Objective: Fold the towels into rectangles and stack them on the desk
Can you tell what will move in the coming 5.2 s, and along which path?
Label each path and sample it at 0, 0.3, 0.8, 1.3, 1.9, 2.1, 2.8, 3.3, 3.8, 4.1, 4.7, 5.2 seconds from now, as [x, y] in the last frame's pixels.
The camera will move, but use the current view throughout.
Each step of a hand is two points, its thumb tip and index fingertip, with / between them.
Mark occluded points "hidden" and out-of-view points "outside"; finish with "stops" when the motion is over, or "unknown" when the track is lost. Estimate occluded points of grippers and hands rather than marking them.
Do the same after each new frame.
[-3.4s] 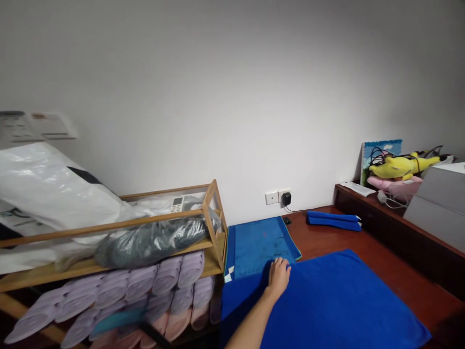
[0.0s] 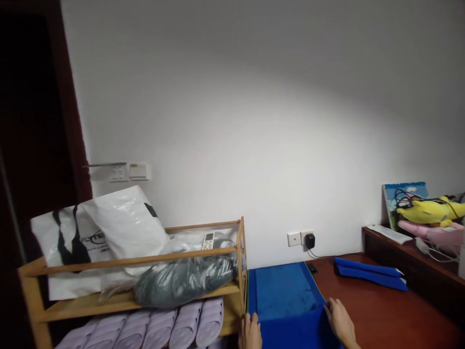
royal blue towel: [294, 334] [295, 339] outside outside outside outside outside outside outside outside outside outside
light blue green-edged towels: [282, 291] [282, 291] [293, 313] outside outside outside outside outside outside outside outside outside
left hand: [255, 326]/[259, 314] [275, 347]/[274, 322] outside outside outside outside [261, 307]/[257, 311] [266, 293]/[263, 292] [291, 340]/[286, 318] outside/[286, 335] outside outside
right hand: [323, 305]/[324, 306] [314, 331]/[313, 313] outside/[333, 345] outside outside outside [353, 299]/[362, 313] [322, 292]/[322, 292] [300, 334]/[302, 315] outside/[308, 327] outside outside

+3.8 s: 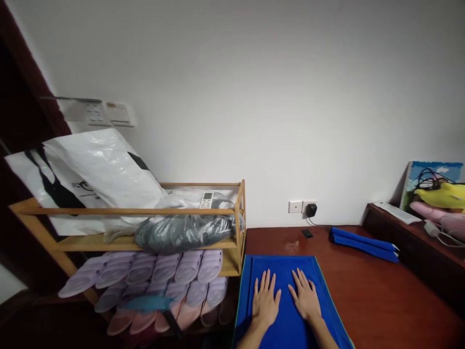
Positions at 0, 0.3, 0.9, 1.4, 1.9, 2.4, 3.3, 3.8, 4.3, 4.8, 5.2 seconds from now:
royal blue towel: [286, 305] [289, 299] [291, 315] [294, 317] [294, 299] [290, 275] [287, 264] stops
light blue green-edged towels: [244, 301] [244, 301] [244, 301] [246, 295] [250, 282] [251, 263] hidden hidden hidden hidden hidden
royal blue towel with white tag: [364, 239] [364, 239] [364, 239] [364, 239] [364, 239] [364, 239] [364, 239] [360, 243] [373, 266] [390, 340] outside
left hand: [281, 286]/[278, 269] [279, 305]/[277, 283] outside/[275, 336] outside/[278, 332] outside/[285, 329] [283, 323]/[280, 298] unknown
right hand: [290, 282]/[293, 268] [293, 297]/[297, 278] outside/[314, 328] outside/[314, 323] outside/[314, 327] [301, 317]/[306, 299] [336, 244]/[333, 244] [338, 255]/[337, 256] [393, 286]/[379, 275] [360, 347]/[356, 345] outside/[326, 347]

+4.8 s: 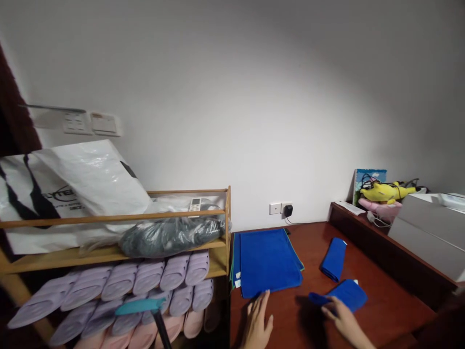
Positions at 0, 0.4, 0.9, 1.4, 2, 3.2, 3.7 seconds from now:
royal blue towel with white tag: [341, 296] [311, 332] outside [293, 309] [283, 334] [281, 346] [309, 336]
left hand: [266, 317]/[268, 290] outside/[285, 324] [259, 342]/[273, 332] [258, 293]/[262, 272] outside/[284, 322] outside outside
right hand: [323, 305]/[321, 308] [305, 329]/[300, 313] [313, 348]/[313, 325] [304, 324]/[304, 313] [291, 321]/[291, 313] [307, 333]/[307, 332] [341, 333]/[340, 330]

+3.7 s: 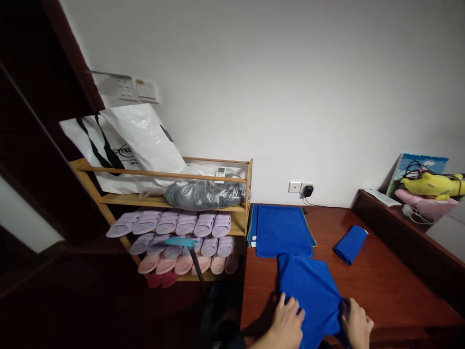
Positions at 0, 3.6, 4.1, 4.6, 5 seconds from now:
royal blue towel with white tag: [311, 299] [284, 276] [304, 278] [310, 271] [308, 266]
left hand: [304, 332]/[306, 313] [243, 254]/[241, 255] unknown

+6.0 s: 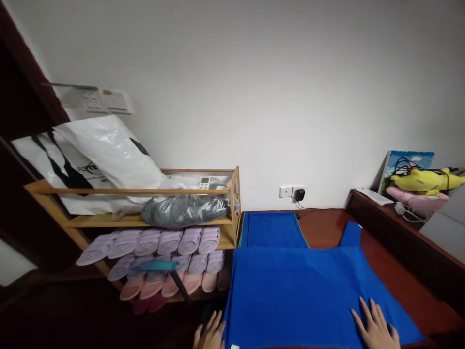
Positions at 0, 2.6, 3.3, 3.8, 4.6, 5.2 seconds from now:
royal blue towel with white tag: [312, 296] [299, 286] [288, 283] [285, 276] [281, 267] [288, 270]
left hand: [220, 344]/[230, 314] [295, 223]/[295, 224] [246, 233]/[249, 225] [239, 231]/[242, 224] [244, 228]/[243, 220] [239, 238]/[238, 239]

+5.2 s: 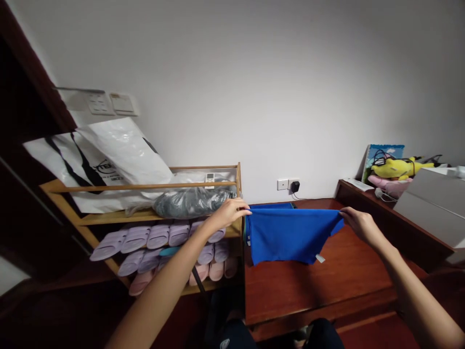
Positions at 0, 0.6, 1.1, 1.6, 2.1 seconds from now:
royal blue towel with white tag: [291, 234] [290, 281] [280, 263] [276, 254] [279, 259]
left hand: [252, 212]/[250, 214] [245, 242]/[239, 242] [254, 230]/[252, 228] [267, 237]/[266, 227] [270, 251]/[267, 235]
right hand: [339, 214]/[338, 216] [334, 231]/[336, 237] [298, 225]/[300, 229] [277, 235]/[279, 227] [287, 240]/[290, 230]

